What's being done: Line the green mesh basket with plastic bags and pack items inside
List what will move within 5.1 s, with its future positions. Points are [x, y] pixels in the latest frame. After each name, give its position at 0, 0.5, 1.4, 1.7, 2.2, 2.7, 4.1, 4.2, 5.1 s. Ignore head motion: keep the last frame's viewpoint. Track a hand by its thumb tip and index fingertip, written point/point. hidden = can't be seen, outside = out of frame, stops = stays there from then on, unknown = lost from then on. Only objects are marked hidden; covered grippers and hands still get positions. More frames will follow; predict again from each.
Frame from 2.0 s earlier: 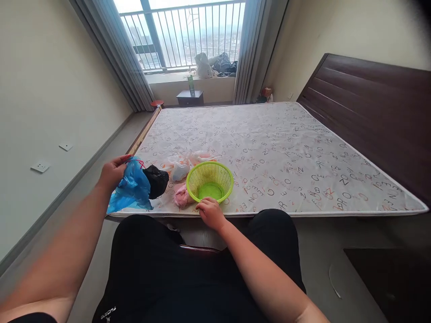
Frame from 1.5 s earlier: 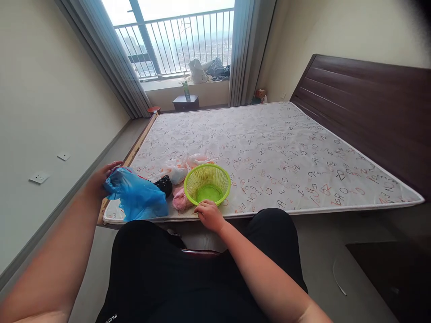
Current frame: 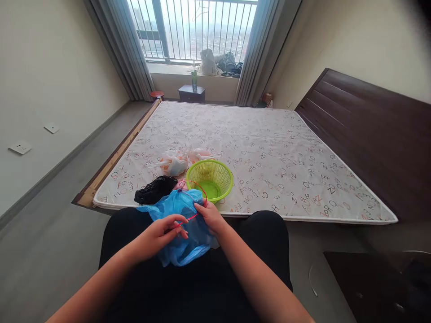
blue plastic drawstring bag: [182, 226] [183, 212] [205, 214] [206, 211] [211, 201] [219, 167] [218, 183] [218, 181] [209, 179]
left hand: [182, 230]/[188, 224] [139, 204]/[138, 195] [178, 193]/[180, 187] [175, 193]/[179, 186] [165, 190]/[168, 183] [155, 139]/[176, 134] [209, 169]/[209, 171] [204, 162]/[204, 165] [187, 163]/[188, 162]
right hand: [193, 204]/[191, 203] [206, 201]/[208, 191] [220, 206]/[221, 190] [248, 191]/[243, 182] [271, 179]/[265, 184] [311, 152]/[282, 146] [252, 176]/[250, 176] [247, 175]/[248, 174] [245, 175]/[247, 177]

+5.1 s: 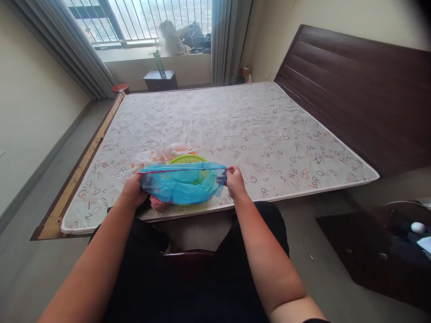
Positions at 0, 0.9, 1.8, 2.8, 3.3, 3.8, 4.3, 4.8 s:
blue plastic drawstring bag: [183, 182] [186, 195] [189, 184] [190, 201] [191, 205] [189, 203] [186, 202] [189, 199]
green mesh basket: [188, 172] [188, 172] [188, 172] [189, 201] [190, 205] [188, 202] [184, 202] [187, 199]
left hand: [151, 170]/[154, 168] [163, 204]/[164, 205] [159, 176]/[158, 173] [175, 186]/[176, 183] [176, 189]/[176, 185] unknown
right hand: [225, 168]/[227, 169] [208, 191]/[207, 191] [217, 172]/[221, 169] [205, 173]/[211, 177] [208, 169]/[210, 176] [206, 172]/[208, 177] [203, 173]/[205, 178] [206, 176]/[208, 180]

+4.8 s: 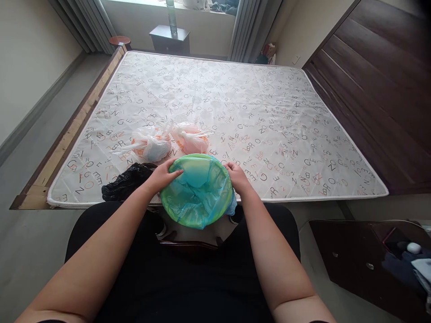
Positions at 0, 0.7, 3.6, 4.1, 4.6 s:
blue plastic drawstring bag: [197, 190] [192, 185] [185, 182] [177, 197] [185, 204]
green mesh basket: [197, 190] [191, 186] [188, 183] [179, 198] [187, 204]
left hand: [183, 169]/[181, 160] [195, 184]/[198, 183] [208, 166]/[205, 166] [198, 169]/[208, 172] [198, 173]/[206, 179]
right hand: [221, 168]/[222, 172] [218, 182]/[213, 165] [226, 162]/[212, 165] unknown

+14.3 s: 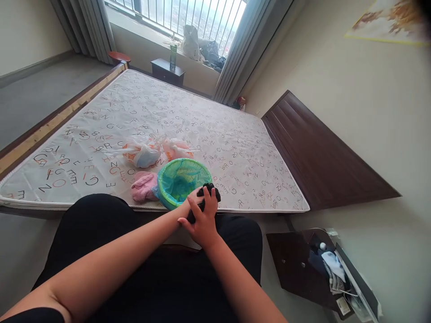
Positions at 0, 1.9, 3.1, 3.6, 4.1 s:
black plastic bag: [205, 196] hidden hidden [186, 181] [176, 191]

